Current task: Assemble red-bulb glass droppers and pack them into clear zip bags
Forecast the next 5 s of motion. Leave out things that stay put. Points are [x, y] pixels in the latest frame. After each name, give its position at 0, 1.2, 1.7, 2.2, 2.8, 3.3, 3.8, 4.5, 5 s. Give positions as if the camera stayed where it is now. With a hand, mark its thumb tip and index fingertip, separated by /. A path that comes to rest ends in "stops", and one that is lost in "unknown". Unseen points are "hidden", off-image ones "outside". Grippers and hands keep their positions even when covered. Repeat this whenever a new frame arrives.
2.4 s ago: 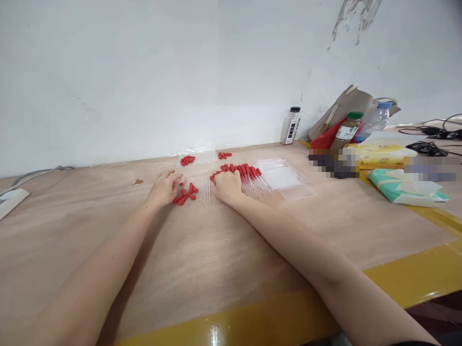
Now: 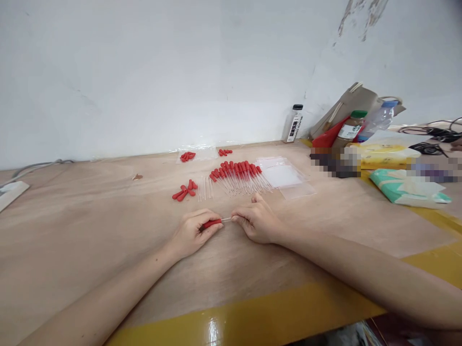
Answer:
red rubber bulb: [213, 223] [222, 173] hidden hidden hidden hidden hidden hidden hidden
clear glass dropper tube: [228, 220] [227, 181] hidden hidden hidden hidden hidden hidden hidden
red rubber bulb: [177, 195] [177, 195] [175, 197] [170, 196] [217, 213] [212, 211] [216, 219] [216, 220] [218, 201]
clear glass dropper tube: hidden hidden hidden hidden [231, 203] [227, 211] [230, 216] [229, 219] [232, 206]
left hand: [221, 224]/[223, 224] [185, 198]/[182, 192] [185, 197]/[180, 196] [180, 191]/[177, 194] [218, 216]/[224, 214] [215, 215]/[217, 216] [219, 221]/[222, 221] [222, 223]/[224, 223] [203, 205]/[203, 198]
right hand: [235, 217]/[235, 223] [222, 178]/[227, 185] [212, 184]/[219, 185] [216, 186]/[218, 188] [242, 206]/[235, 206] [239, 213]/[232, 213] [239, 214]/[234, 216] [234, 217]/[238, 226] [238, 208]/[237, 214]

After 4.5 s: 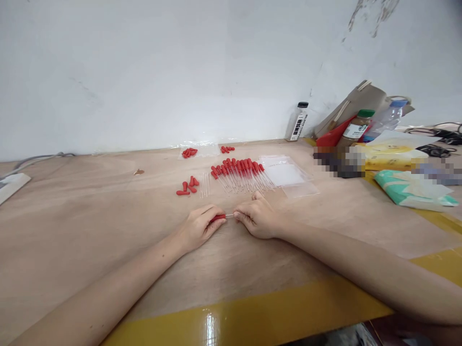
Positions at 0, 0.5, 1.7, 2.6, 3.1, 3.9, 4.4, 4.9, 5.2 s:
red rubber bulb: [219, 217] [221, 197] hidden hidden hidden hidden hidden hidden hidden
clear glass dropper tube: [231, 216] [234, 203] hidden hidden hidden hidden hidden hidden hidden
red rubber bulb: [183, 192] hidden [180, 187] [215, 204] [215, 205] [216, 221] [221, 206] [241, 162] hidden
clear glass dropper tube: hidden hidden hidden [232, 200] [230, 206] [233, 217] [236, 210] hidden hidden
left hand: [224, 220]/[226, 220] [205, 201]/[205, 195] [183, 189]/[185, 187] [219, 209]/[220, 204] [219, 210]/[221, 208] [225, 223]/[227, 224] [213, 210]/[216, 198] [184, 190]/[188, 183] [186, 191]/[190, 184]
right hand: [236, 215]/[240, 223] [241, 206]/[238, 211] [209, 183]/[213, 182] [245, 207]/[240, 206] [243, 211]/[239, 212] [242, 216]/[243, 222] [242, 208]/[245, 213] [238, 167]/[241, 175] [233, 173]/[237, 177]

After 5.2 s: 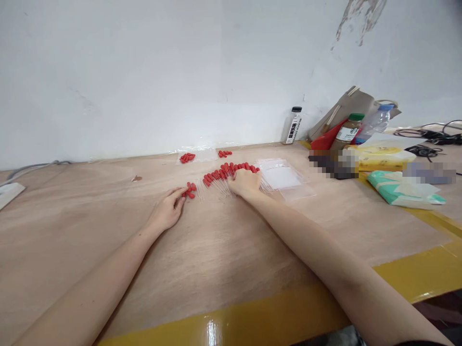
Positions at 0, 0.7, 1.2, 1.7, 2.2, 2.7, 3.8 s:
red rubber bulb: [185, 193] [183, 195] [176, 194] [208, 210] [213, 215] [213, 214] [213, 223]
clear glass dropper tube: hidden hidden hidden [234, 209] [232, 206] [225, 214] [228, 219]
left hand: [185, 197]/[189, 189] [184, 198]/[187, 195] [180, 196]/[178, 182] [209, 213]/[206, 210] [218, 218]/[216, 212] [217, 218]/[219, 216] [220, 226]/[222, 225]
right hand: [231, 177]/[236, 181] [210, 190]/[213, 191] [222, 192]/[225, 194] [247, 212]/[249, 208] [241, 207]/[246, 207] [234, 217]/[239, 215] [233, 218]/[237, 222]

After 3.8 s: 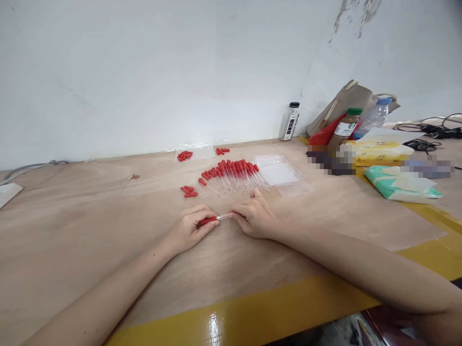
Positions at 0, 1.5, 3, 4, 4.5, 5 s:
red rubber bulb: hidden [185, 193] [184, 197] [207, 205] [209, 206] [211, 211]
clear glass dropper tube: hidden hidden [233, 207] [230, 200] [224, 204] [224, 209]
left hand: [216, 223]/[218, 222] [191, 195]/[193, 190] [196, 198]/[191, 198] [211, 209]/[212, 208] [213, 209]/[212, 207] [215, 215]/[218, 213]
right hand: [229, 215]/[234, 219] [203, 187]/[210, 187] [250, 207]/[253, 206] [235, 201]/[240, 199] [230, 203]/[234, 203] [229, 206]/[233, 209]

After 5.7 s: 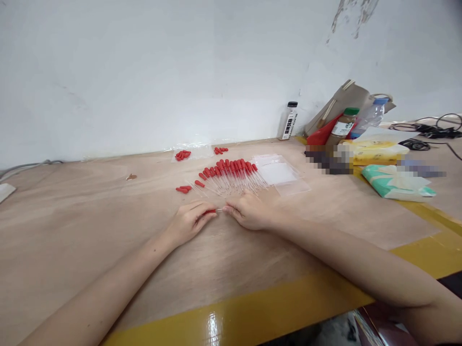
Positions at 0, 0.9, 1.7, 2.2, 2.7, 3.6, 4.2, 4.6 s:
red rubber bulb: [211, 210] [231, 166] hidden hidden hidden hidden hidden hidden
red rubber bulb: [182, 190] [182, 192] [185, 192] [186, 200] [207, 206] [212, 216] [213, 219] [213, 186]
clear glass dropper tube: hidden hidden hidden [232, 206] [228, 201] [226, 211] [224, 216] [226, 196]
left hand: [215, 216]/[218, 213] [184, 194]/[185, 192] [187, 195]/[191, 194] [197, 201]/[196, 202] [210, 211]/[214, 205] [215, 219]/[218, 217] [215, 221]/[219, 217] [196, 196]/[196, 181]
right hand: [225, 210]/[230, 216] [226, 170]/[232, 174] [208, 190]/[211, 190] [243, 207]/[247, 203] [239, 201]/[242, 202] [234, 207]/[236, 212] [229, 212]/[235, 221] [233, 202]/[232, 207]

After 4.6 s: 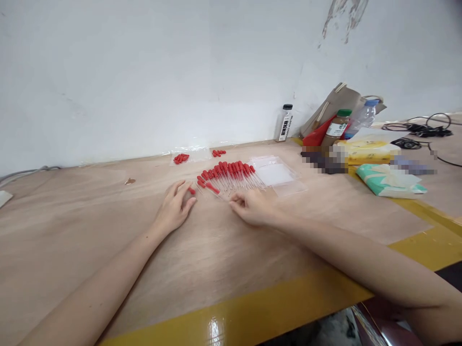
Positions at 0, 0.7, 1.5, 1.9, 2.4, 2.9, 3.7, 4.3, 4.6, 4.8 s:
red rubber bulb: [192, 191] [185, 194] [199, 205] [205, 208] [207, 212] [210, 219] [210, 211] [217, 172] hidden hidden
clear glass dropper tube: hidden hidden [229, 195] [222, 205] [221, 210] [224, 213] [225, 213] [222, 181] hidden hidden
left hand: [195, 198]/[195, 183] [192, 197]/[188, 199] [205, 209]/[206, 205] [210, 214]/[210, 207] [209, 215]/[212, 212] [214, 221]/[217, 220] [208, 214]/[209, 203] [203, 212]/[206, 203] [203, 213]/[205, 202] [202, 216]/[205, 202]
right hand: [232, 203]/[231, 208] [208, 180]/[215, 183] [237, 196]/[233, 191] [235, 208]/[229, 208] [233, 211]/[228, 214] [232, 211]/[233, 214] [229, 211]/[235, 215] [217, 176]/[222, 182] [213, 181]/[223, 186] [228, 204]/[231, 203]

